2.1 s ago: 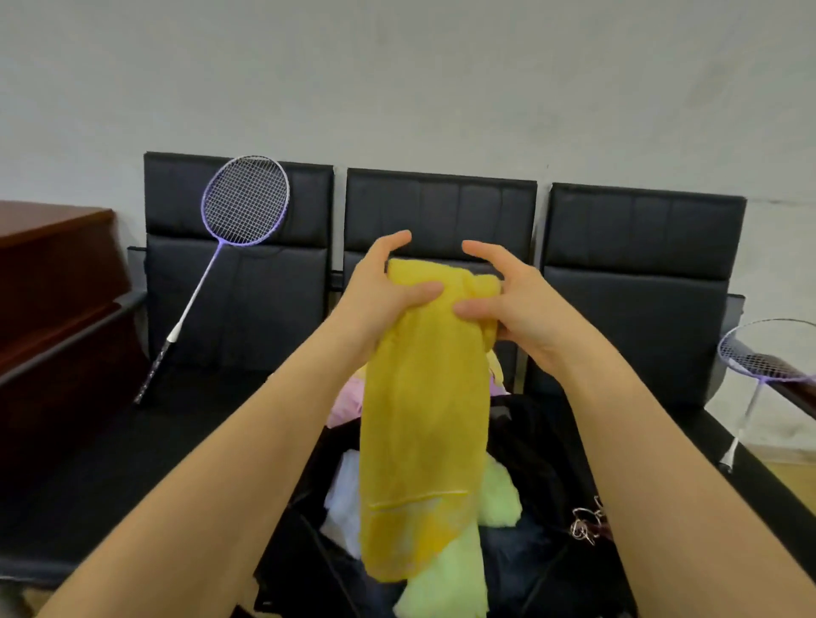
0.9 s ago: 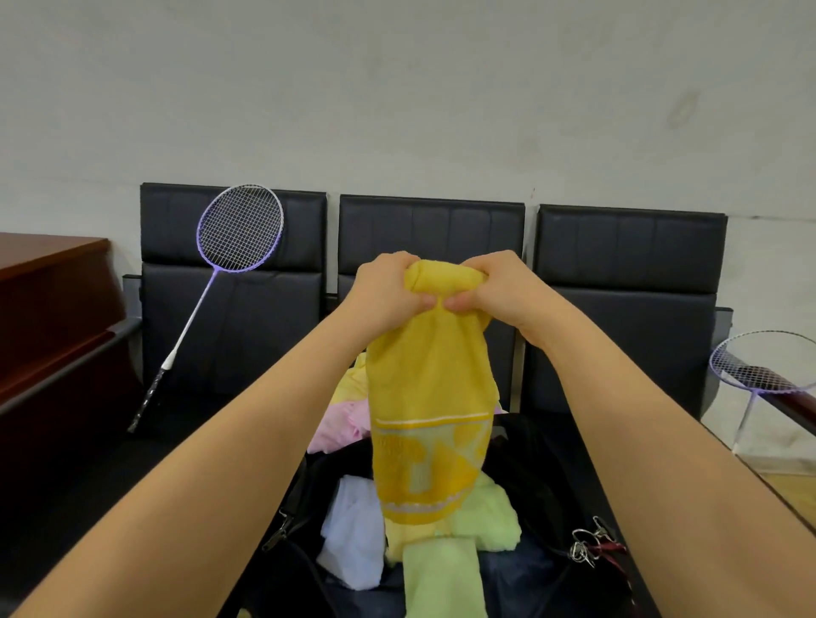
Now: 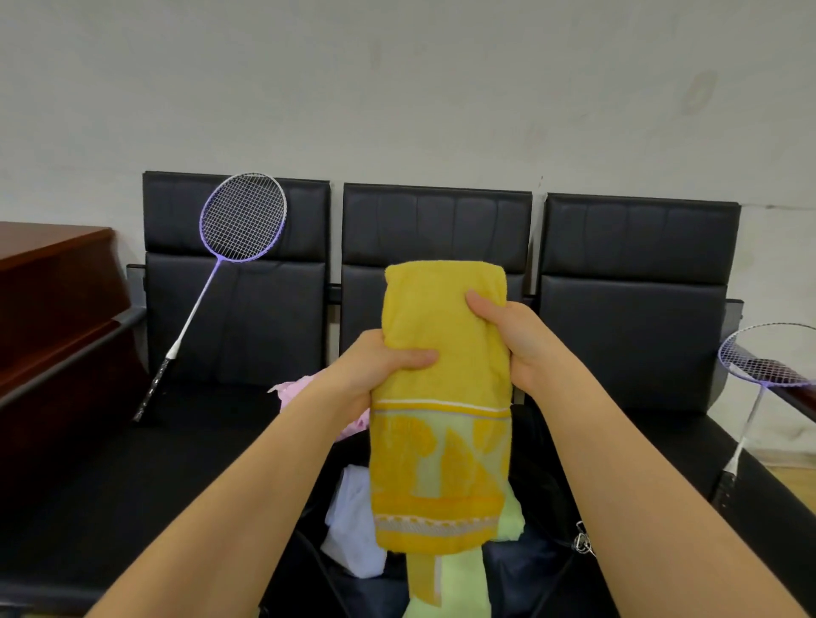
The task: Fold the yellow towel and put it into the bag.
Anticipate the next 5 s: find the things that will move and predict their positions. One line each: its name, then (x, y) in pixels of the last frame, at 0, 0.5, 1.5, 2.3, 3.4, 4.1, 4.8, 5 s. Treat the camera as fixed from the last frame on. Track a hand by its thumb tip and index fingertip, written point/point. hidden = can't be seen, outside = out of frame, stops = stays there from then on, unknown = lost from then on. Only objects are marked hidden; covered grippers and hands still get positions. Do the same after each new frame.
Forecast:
yellow patterned towel: (442, 401) (448, 417) (449, 418) (449, 407) (440, 583) (448, 603) (450, 593) (445, 589)
left hand: (439, 355)/(430, 338) (423, 344)/(404, 313) (431, 361)/(433, 356) (434, 387)/(437, 386) (399, 538)/(392, 564) (428, 530)/(417, 511) (432, 519)/(405, 492) (430, 476)/(400, 452)
right hand: (463, 292)/(454, 302) (458, 350)/(453, 312) (468, 376)/(461, 363) (458, 383)/(443, 374) (447, 537)/(453, 528) (459, 527)/(470, 505) (459, 514)/(483, 491) (457, 460)/(475, 442)

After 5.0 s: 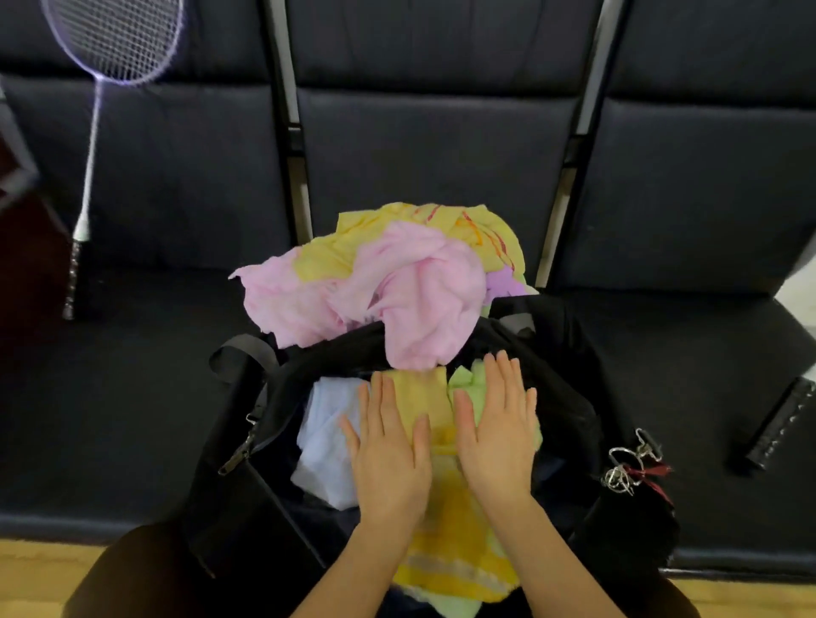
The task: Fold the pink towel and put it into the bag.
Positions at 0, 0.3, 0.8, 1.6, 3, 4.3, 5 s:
pink towel: (425, 291) (425, 291) (419, 286) (345, 364) outside outside outside
left hand: (422, 415)/(383, 373) (406, 281)/(384, 259) (396, 271)/(393, 272) (342, 324)/(299, 287) (296, 551)/(300, 553) (300, 525)/(293, 531) (337, 499)/(337, 498)
right hand: (462, 389)/(487, 356) (450, 282)/(473, 265) (428, 264)/(448, 262) (337, 325)/(319, 299) (342, 538)/(339, 592) (373, 488)/(390, 496) (376, 476)/(384, 482)

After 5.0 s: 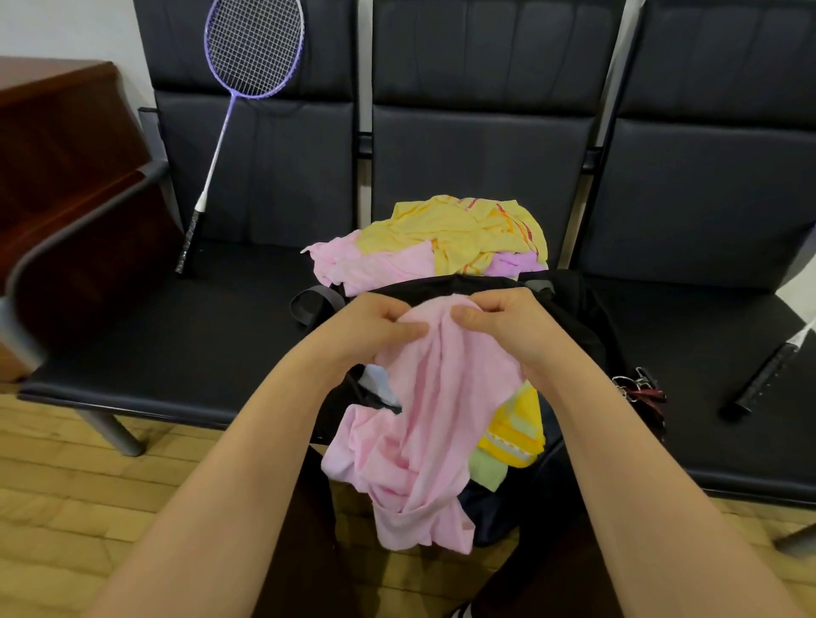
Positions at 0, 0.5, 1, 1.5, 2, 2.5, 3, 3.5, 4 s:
pink towel: (427, 427) (421, 434) (413, 401) (393, 305) (415, 144) (418, 178) (419, 160) (415, 232) (415, 257)
left hand: (424, 324)/(420, 335) (472, 321)/(433, 340) (413, 267)/(435, 261) (367, 147)/(383, 136) outside outside outside (417, 75)/(436, 67) (400, 51)/(435, 59)
right hand: (449, 311)/(451, 324) (443, 307)/(449, 303) (426, 288)/(430, 281) (460, 186)/(464, 197) outside outside outside outside/(412, 29) (422, 107)/(404, 101)

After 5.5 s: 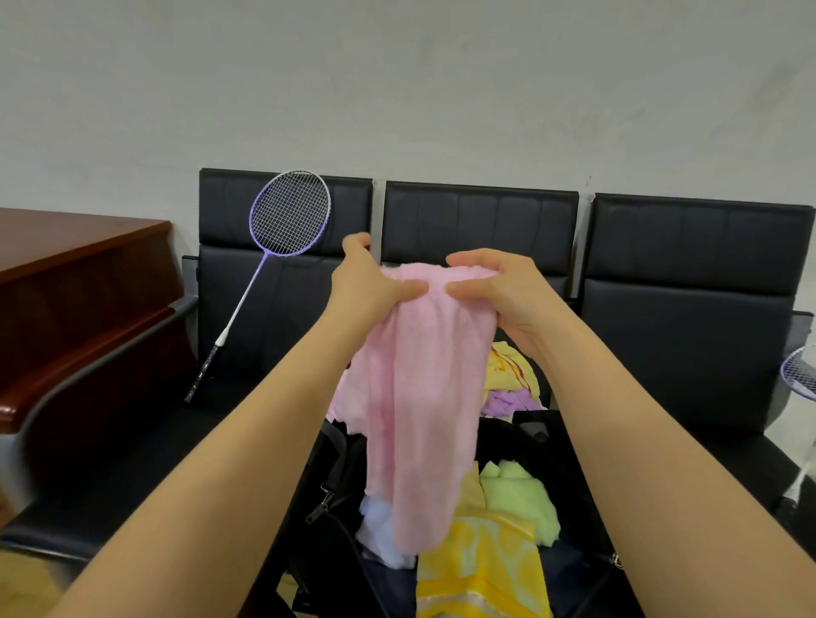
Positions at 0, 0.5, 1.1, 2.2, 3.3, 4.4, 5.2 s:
pink towel: (427, 395) (443, 388) (420, 410) (450, 402) (444, 411) (459, 440) (445, 466)
left hand: (426, 282)/(373, 238) (433, 298)/(430, 297) (435, 275)/(441, 286) (435, 349)/(430, 323) (421, 370)/(409, 374) (468, 377)/(485, 357) (453, 387)/(419, 357)
right hand: (446, 289)/(443, 259) (462, 289)/(463, 261) (462, 337)/(446, 336) (480, 332)/(474, 299) (471, 367)/(479, 374) (485, 359)/(471, 357) (451, 411)/(442, 402)

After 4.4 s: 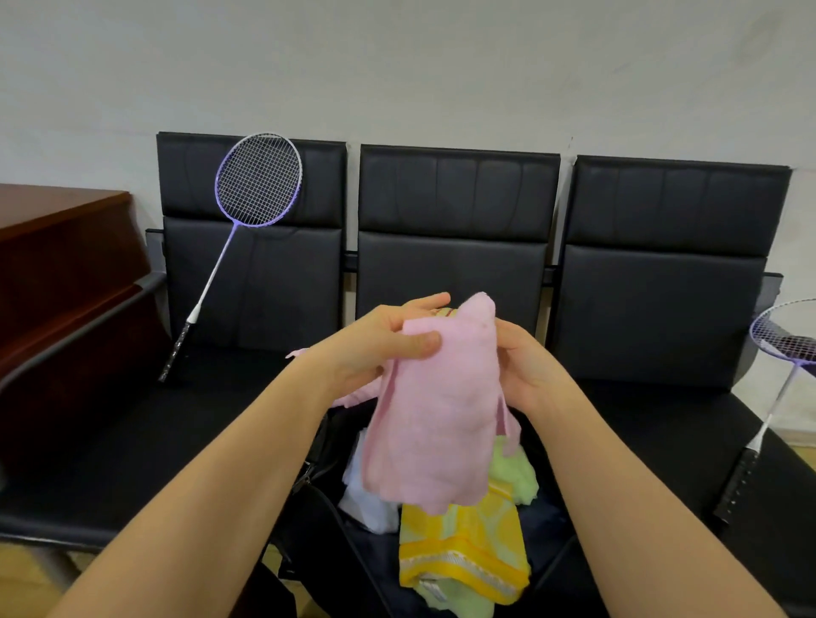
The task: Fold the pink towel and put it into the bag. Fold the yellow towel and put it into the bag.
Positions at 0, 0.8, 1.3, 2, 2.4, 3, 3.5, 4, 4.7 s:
yellow patterned towel: (465, 542) (465, 542) (465, 542) (465, 542) (465, 542) (465, 542) (461, 507) (461, 541) (455, 551)
pink towel: (436, 408) (423, 434) (382, 458) (380, 465) stops
black duffel bag: (542, 522) (542, 522) (542, 522) (542, 522) (469, 568) (524, 569) (511, 575) stops
left hand: (443, 343)/(461, 322) (429, 355)/(395, 326) (385, 441)/(370, 431) (433, 585)/(428, 603) (422, 557)/(382, 602) (423, 505)/(386, 557) (455, 456)/(469, 467) (442, 422)/(452, 436) (428, 339)/(433, 351)
right hand: (462, 325)/(447, 323) (428, 379)/(420, 370) (395, 416)/(407, 409) (451, 548)/(443, 605) (505, 574)/(495, 574) (518, 492)/(532, 571) (474, 441)/(464, 473) (467, 417)/(463, 450) (445, 338)/(438, 355)

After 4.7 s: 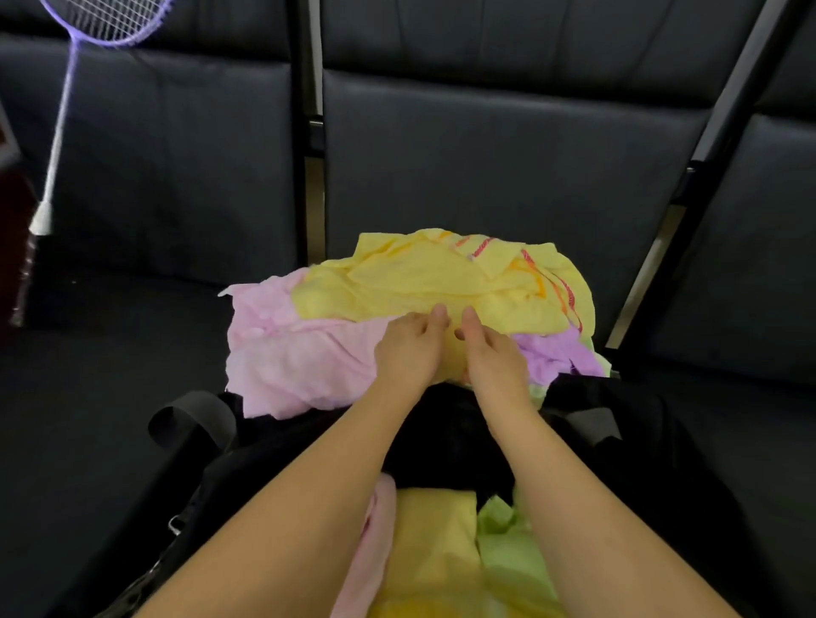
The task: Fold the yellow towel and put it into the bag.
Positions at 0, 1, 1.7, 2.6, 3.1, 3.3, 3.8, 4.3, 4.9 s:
yellow towel with red and orange stripes: (465, 291) (436, 613) hidden hidden hidden hidden hidden hidden hidden
left hand: (437, 301)/(446, 320) outside unknown
right hand: (470, 304)/(453, 334) (536, 569)/(441, 563) unknown

